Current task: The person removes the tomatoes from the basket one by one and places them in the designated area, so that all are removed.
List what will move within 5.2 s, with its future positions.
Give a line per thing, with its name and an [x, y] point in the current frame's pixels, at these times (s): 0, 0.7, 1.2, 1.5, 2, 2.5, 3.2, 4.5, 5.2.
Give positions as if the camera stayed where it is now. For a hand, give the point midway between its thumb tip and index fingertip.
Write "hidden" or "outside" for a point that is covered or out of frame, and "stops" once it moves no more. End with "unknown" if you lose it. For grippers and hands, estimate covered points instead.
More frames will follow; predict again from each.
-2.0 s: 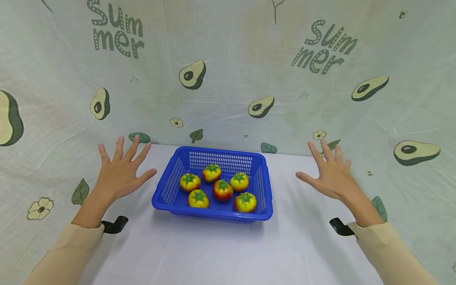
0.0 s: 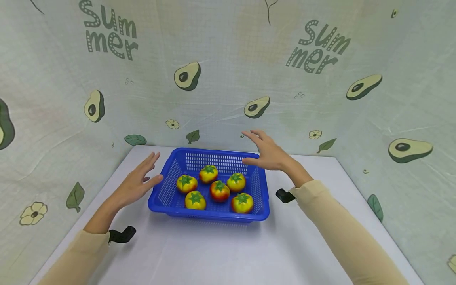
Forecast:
left hand: [159, 166] [162, 176] [165, 181] stops
right hand: [244, 147] [226, 151] [216, 155] [212, 160] [208, 167] [204, 172] stops

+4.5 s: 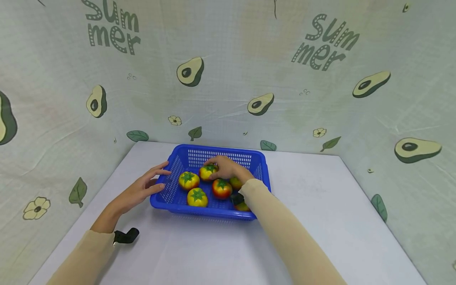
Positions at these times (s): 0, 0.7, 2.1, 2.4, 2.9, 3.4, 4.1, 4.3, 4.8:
yellow-red tomato: [209, 173] [210, 170] [279, 145] [286, 149] [290, 154] [290, 160] [286, 166] [284, 169] [281, 172]
right hand: [206, 173] [207, 170] [282, 145] [288, 148] [292, 153] [292, 160] [288, 167] [286, 169] [283, 171]

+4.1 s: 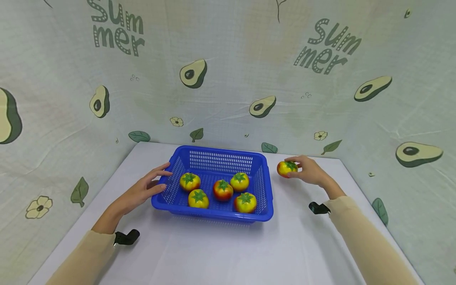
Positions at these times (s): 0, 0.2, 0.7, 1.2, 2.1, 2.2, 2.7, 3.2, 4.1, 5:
right hand: [289, 170] [287, 172] [284, 174] [282, 173] [282, 175] [283, 175] [284, 175] [285, 173] [259, 154] [214, 158]

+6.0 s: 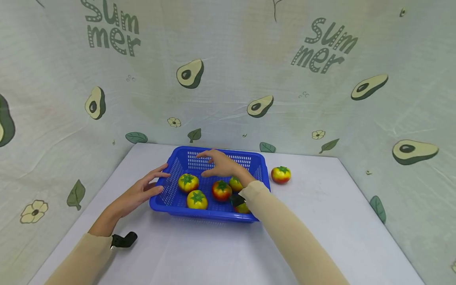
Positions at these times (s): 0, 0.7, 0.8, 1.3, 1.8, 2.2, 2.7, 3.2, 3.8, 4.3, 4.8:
yellow-red tomato: [188, 183] [188, 183] [188, 183] [188, 183] [188, 183] [188, 182] [189, 182] [191, 178] [204, 171] [215, 166] [226, 160]
right hand: [198, 167] [193, 173] [192, 174] [187, 179] [187, 181] [185, 183] [185, 183] [188, 178] [201, 171] [213, 165] [224, 159]

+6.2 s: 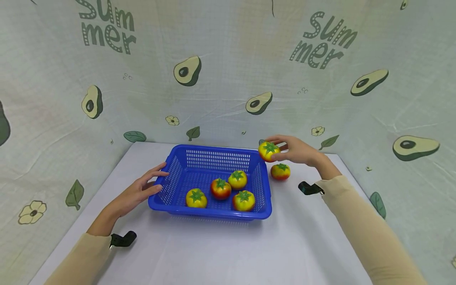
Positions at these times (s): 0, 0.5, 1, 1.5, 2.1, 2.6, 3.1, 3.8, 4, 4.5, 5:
yellow-red tomato: [269, 151] [283, 153] [295, 156] [302, 161] [303, 167] [303, 172] stops
right hand: [271, 150] [286, 152] [298, 155] [305, 161] [306, 166] [307, 171] [306, 172] [307, 173] [308, 174] [308, 173] [310, 170]

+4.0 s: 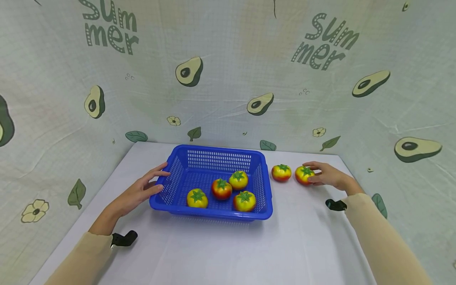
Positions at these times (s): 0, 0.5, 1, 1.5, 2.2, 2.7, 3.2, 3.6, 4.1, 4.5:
right hand: [309, 175] [309, 174] [311, 171] [305, 164] [280, 154] [259, 156] [242, 164] [234, 172] [231, 177] [234, 180]

